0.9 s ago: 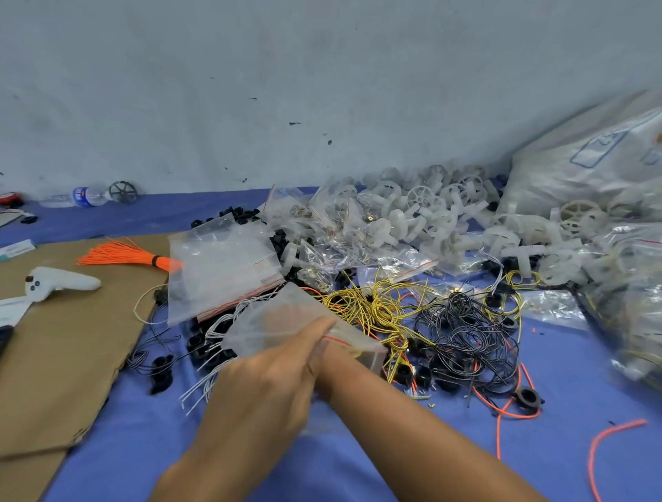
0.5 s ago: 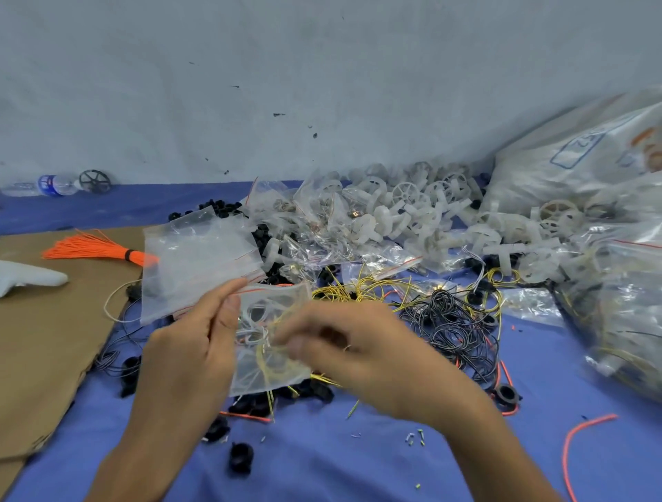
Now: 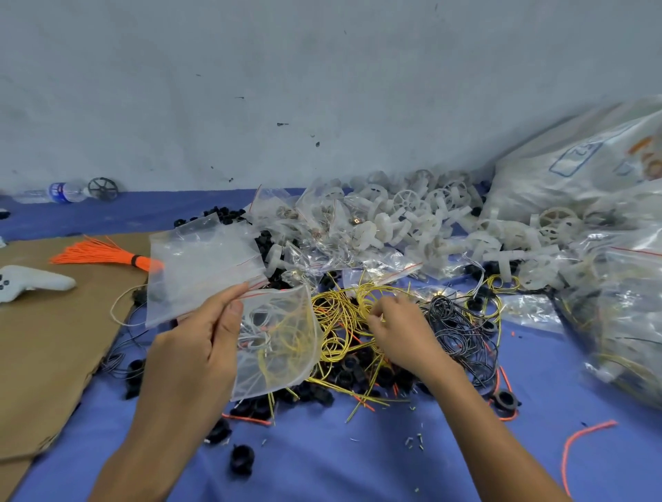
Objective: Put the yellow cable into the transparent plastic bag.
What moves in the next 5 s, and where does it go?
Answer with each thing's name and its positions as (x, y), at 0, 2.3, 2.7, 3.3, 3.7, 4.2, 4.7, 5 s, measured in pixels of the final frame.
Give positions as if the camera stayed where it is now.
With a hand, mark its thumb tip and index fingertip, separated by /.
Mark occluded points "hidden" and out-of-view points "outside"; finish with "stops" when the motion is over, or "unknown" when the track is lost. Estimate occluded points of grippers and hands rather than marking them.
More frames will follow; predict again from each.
clear zip bag with red seal: (271, 342) (234, 364) (251, 335) (293, 350) (305, 354) (318, 397) (318, 352) (296, 356)
coiled yellow cable: (370, 308) hidden hidden (276, 356) (284, 356) hidden hidden hidden
coiled black cable: hidden hidden (438, 321) (438, 317) (474, 258) (326, 392) hidden hidden
left hand: (236, 303)/(254, 285) (299, 400)/(329, 356) (220, 308)/(242, 276) (264, 293)/(282, 285) (282, 302)/(297, 289) (327, 335)/(341, 309) (299, 322)/(313, 299) (261, 303)/(275, 286)

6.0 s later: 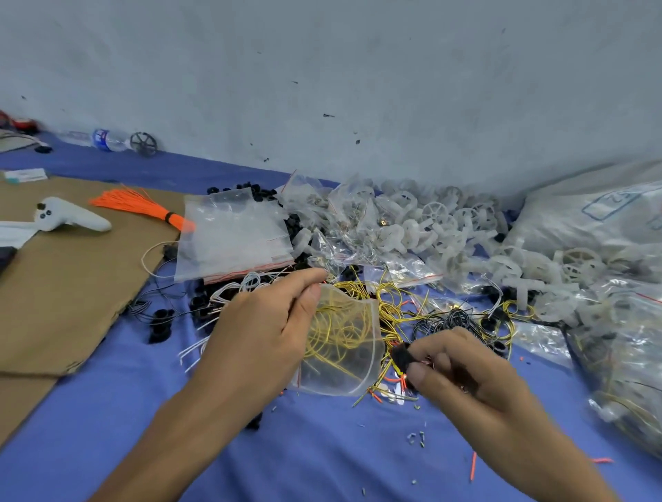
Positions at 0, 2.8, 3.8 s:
clear zip bag with red seal: (331, 342) (333, 338) (324, 355)
white plastic spool: hidden (375, 319) (341, 326)
left hand: (318, 283)/(332, 273) (338, 269)/(349, 258) (349, 268)/(362, 253)
right hand: (409, 370)/(404, 361) (382, 307)/(365, 305) (333, 321)/(335, 295)

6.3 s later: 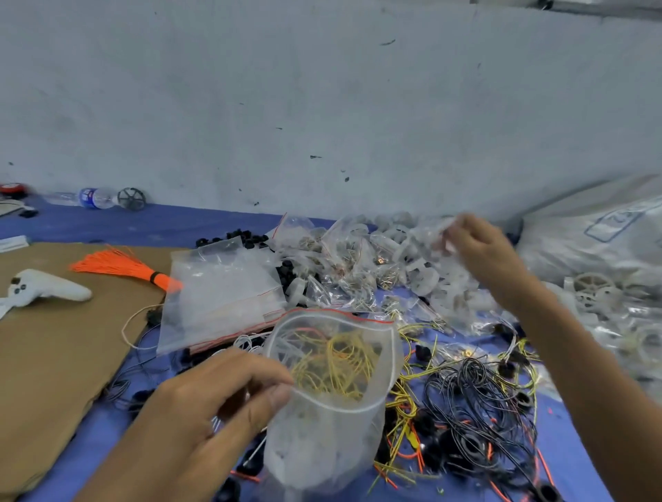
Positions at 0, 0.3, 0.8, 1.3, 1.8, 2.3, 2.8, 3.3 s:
clear zip bag with red seal: hidden (324, 420) (314, 468) (288, 442) (327, 468) outside outside outside
white plastic spool: hidden (311, 458) (312, 482) (287, 486) outside outside outside outside
small clear bag of metal parts: hidden (403, 272) (335, 413) (295, 406) (320, 457) outside outside outside

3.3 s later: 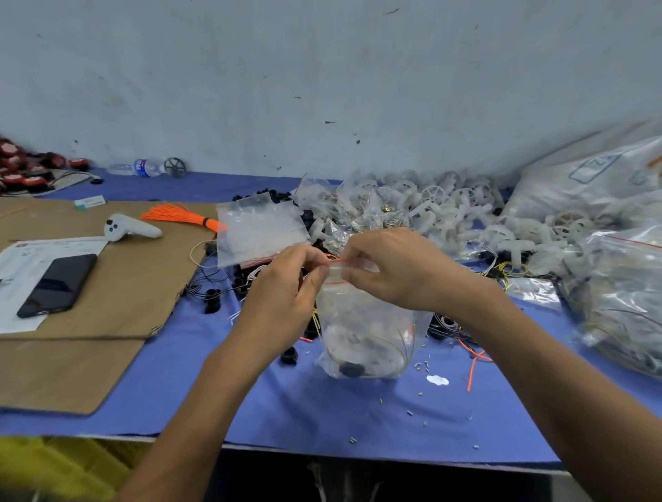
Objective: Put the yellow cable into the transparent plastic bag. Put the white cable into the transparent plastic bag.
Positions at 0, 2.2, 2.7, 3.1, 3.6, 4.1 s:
clear zip bag with red seal: (367, 326) hidden hidden (548, 259) stops

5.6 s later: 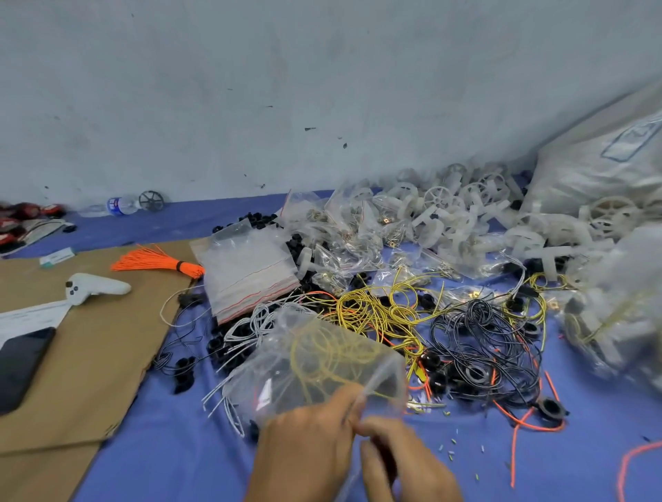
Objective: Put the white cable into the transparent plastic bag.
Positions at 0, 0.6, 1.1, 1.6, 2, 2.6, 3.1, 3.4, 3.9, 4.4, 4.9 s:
clear zip bag with red seal: (316, 373) (302, 351) (290, 334) (299, 310) (313, 308) (324, 308) (322, 329) (321, 297) (308, 263) (307, 267) (315, 278)
coiled yellow cable: hidden hidden hidden (388, 298) (390, 265) (357, 353) (321, 333) (300, 321) (287, 303) (294, 314) (305, 324)
coiled white cable: hidden hidden hidden hidden hidden hidden hidden hidden (259, 348) (288, 340) (330, 192)

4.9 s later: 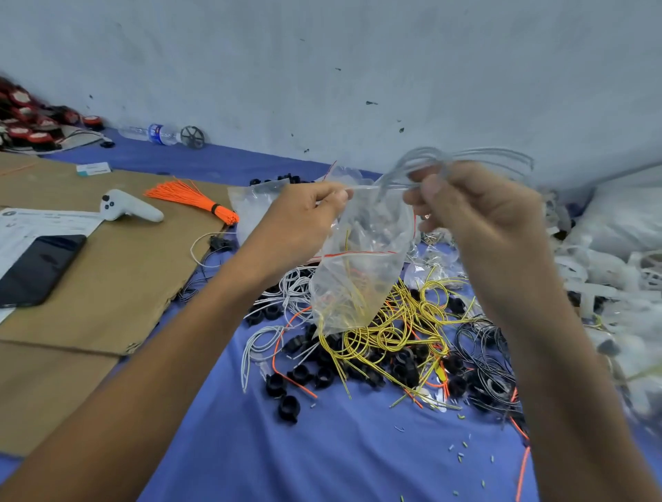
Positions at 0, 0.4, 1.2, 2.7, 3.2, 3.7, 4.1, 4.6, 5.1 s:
clear zip bag with red seal: (360, 254) (365, 284) (377, 267) (433, 297) (407, 295) (423, 287) (395, 287) (391, 274) (433, 299)
coiled yellow cable: (354, 295) (356, 312) (371, 296) hidden hidden hidden (389, 292) (378, 307) hidden
coiled black cable: hidden hidden hidden (488, 311) (449, 308) (412, 305) (384, 303) hidden hidden
black plastic ring: hidden hidden hidden hidden hidden hidden hidden (409, 368) (527, 308)
left hand: (343, 190)/(359, 192) (385, 217)/(402, 213) (362, 196)/(383, 196) (426, 246)/(438, 238) (479, 324)/(497, 293) (403, 251)/(422, 235) (378, 232)/(390, 222) (362, 202)/(386, 203) (406, 246)/(418, 238)
right hand: (429, 184)/(410, 191) (375, 268)/(362, 264) (461, 239)/(440, 241) (494, 307)/(455, 306) unknown

